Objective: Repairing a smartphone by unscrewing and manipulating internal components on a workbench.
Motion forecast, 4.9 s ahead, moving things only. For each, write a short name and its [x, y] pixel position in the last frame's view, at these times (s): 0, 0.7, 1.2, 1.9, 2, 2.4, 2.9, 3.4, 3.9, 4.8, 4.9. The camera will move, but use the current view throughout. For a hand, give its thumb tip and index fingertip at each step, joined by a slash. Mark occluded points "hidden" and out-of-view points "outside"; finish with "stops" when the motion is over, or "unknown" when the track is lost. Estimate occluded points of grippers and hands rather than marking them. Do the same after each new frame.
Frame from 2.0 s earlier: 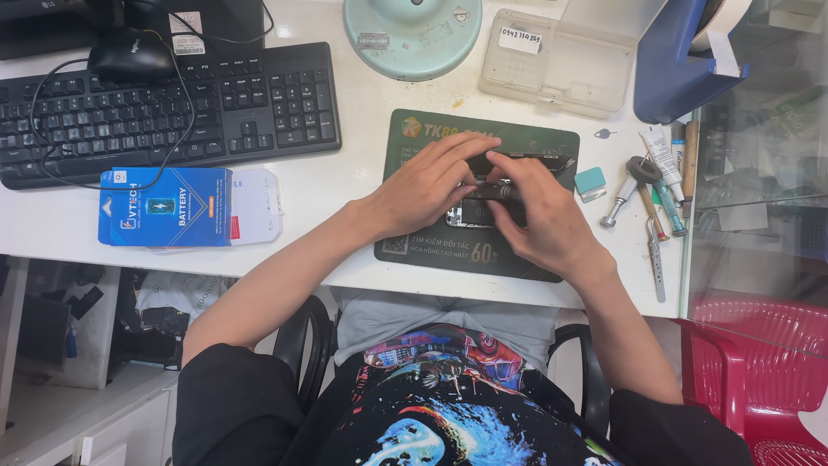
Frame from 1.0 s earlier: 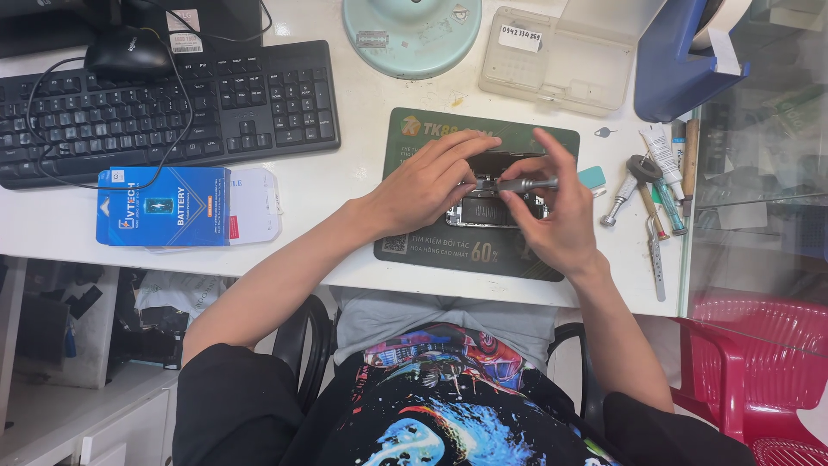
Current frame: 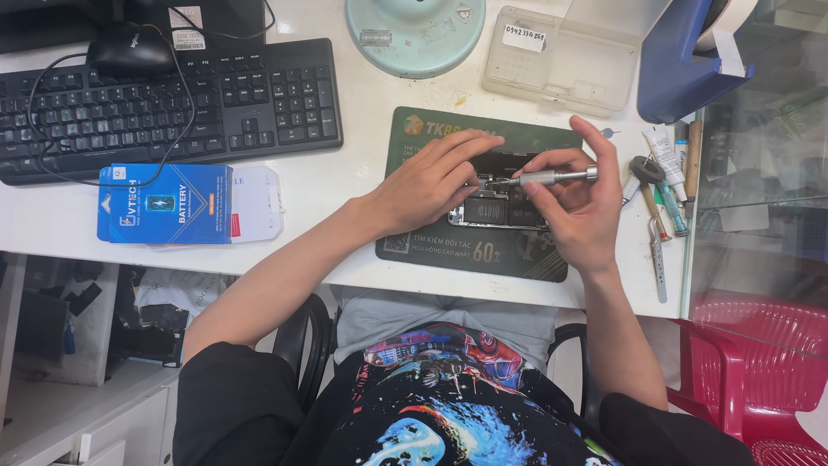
silver precision screwdriver: [550, 176] [536, 176] [502, 184] [499, 180] [499, 180] [498, 187] [493, 187] [487, 187] [481, 186] [491, 190] [495, 192]
black phone screen assembly: [510, 162] [505, 162] [512, 162] [514, 162] [514, 162] [533, 164] [533, 161] [531, 164] [543, 164] [536, 166] [533, 165]
right hand: [528, 186]/[574, 120] [517, 186]/[557, 121] [488, 191]/[511, 144] [486, 189]/[502, 140] [487, 189]/[503, 139] [482, 192]/[491, 159] [464, 191]/[483, 191] [482, 201]/[484, 197] [481, 191]/[482, 179] [484, 196]/[478, 157] [487, 200]/[481, 154]

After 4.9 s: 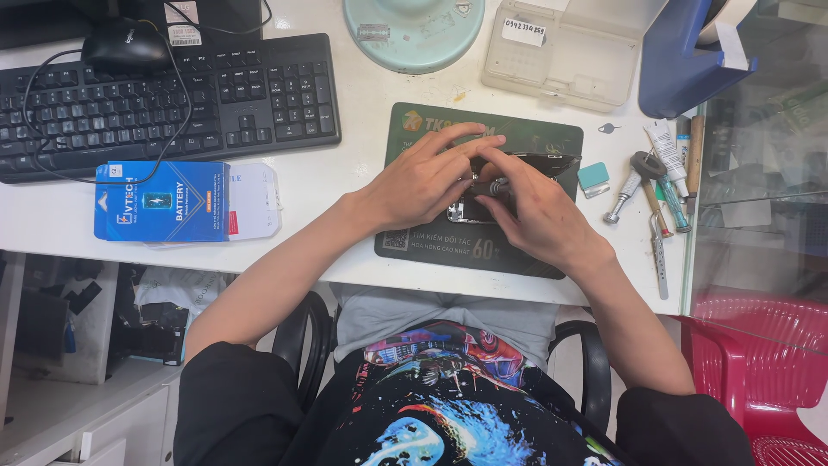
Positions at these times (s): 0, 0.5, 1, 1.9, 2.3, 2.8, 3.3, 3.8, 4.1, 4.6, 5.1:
silver precision screwdriver: [494, 188] [515, 191] [501, 189] [485, 186] [489, 188] [508, 186] [502, 187] [507, 186] [543, 178] [541, 175] [557, 175]
black phone screen assembly: [533, 160] [514, 159] [511, 160] [543, 162] [534, 161] [510, 159] stops
right hand: [487, 196]/[480, 149] [505, 197]/[527, 148] [492, 196]/[505, 145] [481, 190]/[470, 149] [484, 197]/[472, 144] [501, 193]/[517, 132] [493, 196]/[506, 135] [498, 194]/[517, 134] [523, 187]/[562, 124] [522, 183]/[553, 126] [534, 182]/[590, 118]

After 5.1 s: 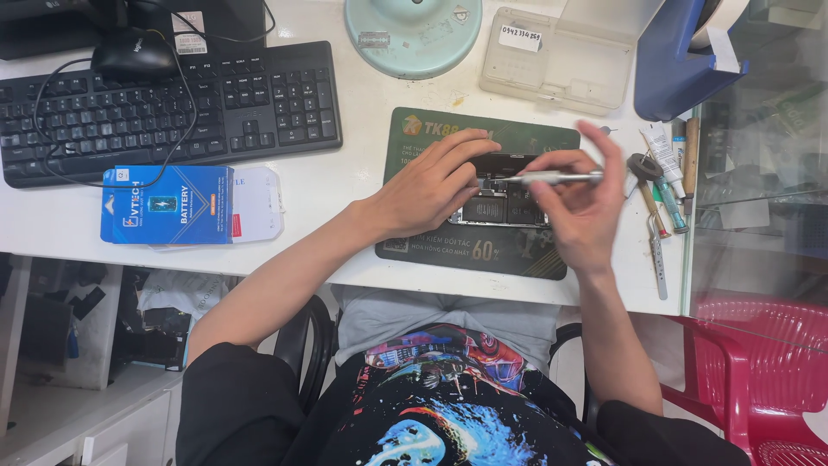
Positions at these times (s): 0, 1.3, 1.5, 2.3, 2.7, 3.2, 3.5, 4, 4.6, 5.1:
silver precision screwdriver: [554, 177] [577, 185] [576, 187] [578, 176] [577, 172] [511, 209] [503, 211] [505, 209] [498, 214] [586, 206]
black phone screen assembly: [507, 162] [514, 172] [513, 173] [512, 163] [521, 165] stops
left hand: [477, 182]/[472, 184] [632, 47]/[617, 54] [620, 40]/[603, 55] [581, 122]/[594, 79] [475, 230]/[510, 152] [476, 228]/[510, 155] stops
right hand: [531, 184]/[584, 122] [561, 172]/[559, 169] [559, 173]/[558, 171] [561, 162]/[560, 161] [562, 157]/[557, 157] [508, 200]/[502, 193] [510, 198]/[503, 196] [503, 199]/[510, 191] [502, 206]/[504, 196] [594, 197]/[573, 197]

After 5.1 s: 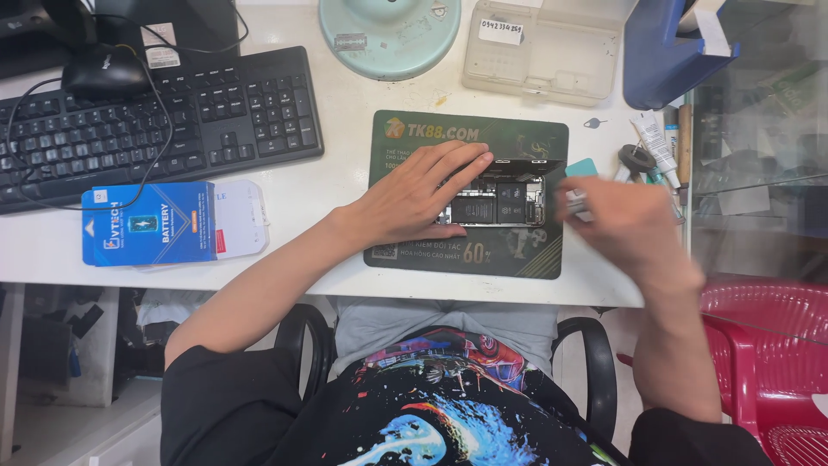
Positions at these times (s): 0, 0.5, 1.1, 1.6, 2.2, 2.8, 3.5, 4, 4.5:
silver precision screwdriver: [576, 203] [596, 69] [507, 201] [498, 197] [496, 198] [493, 202] hidden hidden [512, 210]
right hand: [583, 193]/[562, 195] [616, 83]/[610, 76] [490, 196]/[491, 189] [485, 197]/[489, 193] [483, 203]/[490, 192] [490, 187]/[490, 186] [500, 180]/[489, 184] [493, 198]/[492, 200] [507, 191]/[497, 180]

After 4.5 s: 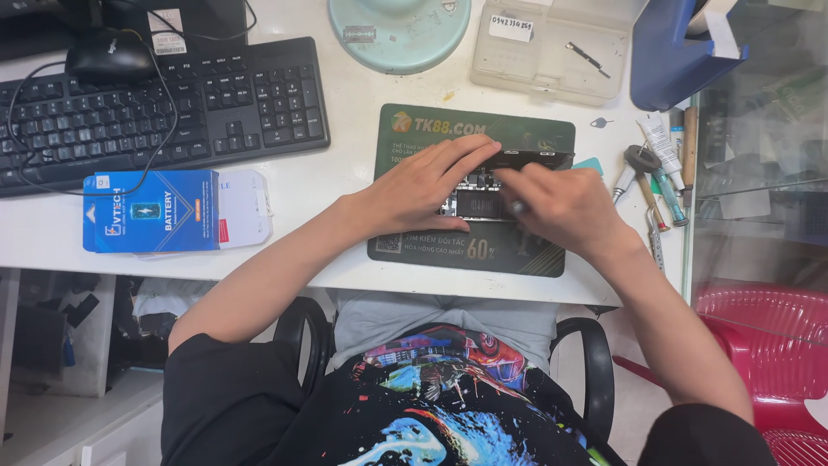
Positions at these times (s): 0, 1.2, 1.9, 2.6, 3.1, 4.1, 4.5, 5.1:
silver precision screwdriver: [519, 207] hidden hidden hidden hidden [487, 195] [481, 193] [475, 194]
right hand: [514, 188]/[504, 177] [503, 200]/[501, 205] [505, 196]/[500, 198] [517, 184]/[512, 190] [505, 201]/[503, 205] [475, 191]/[474, 188] [474, 197]/[475, 189] [478, 197]/[480, 189]

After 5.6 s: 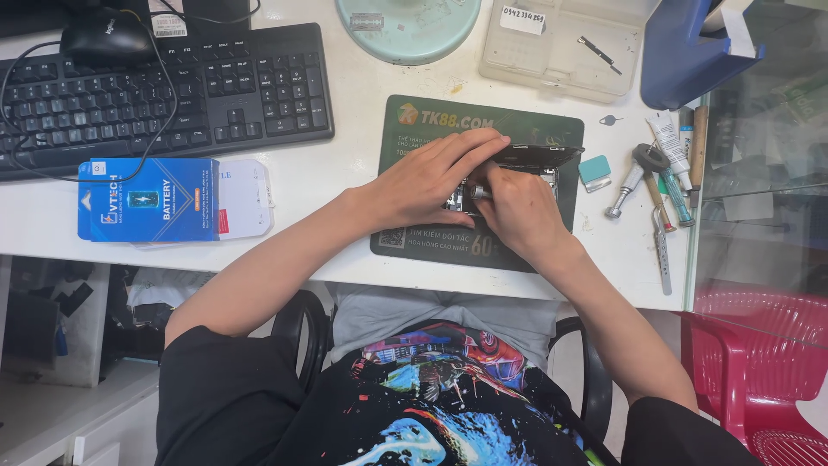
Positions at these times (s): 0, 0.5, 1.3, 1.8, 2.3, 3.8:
silver precision screwdriver: [480, 192] [485, 196] [586, 165] stops
black phone screen assembly: [521, 154] [521, 154] [521, 152] [514, 149] [507, 151] [391, 113]
left hand: [465, 226]/[507, 141] [466, 226]/[508, 141] [468, 225]/[507, 139] [475, 169]/[493, 123] [544, 241]/[551, 210] [373, 111]/[375, 112]
right hand: [482, 191]/[484, 185] [482, 193]/[486, 186] [557, 154]/[566, 126] [563, 144]/[560, 138] [557, 147]/[558, 141] [549, 165]/[554, 143]

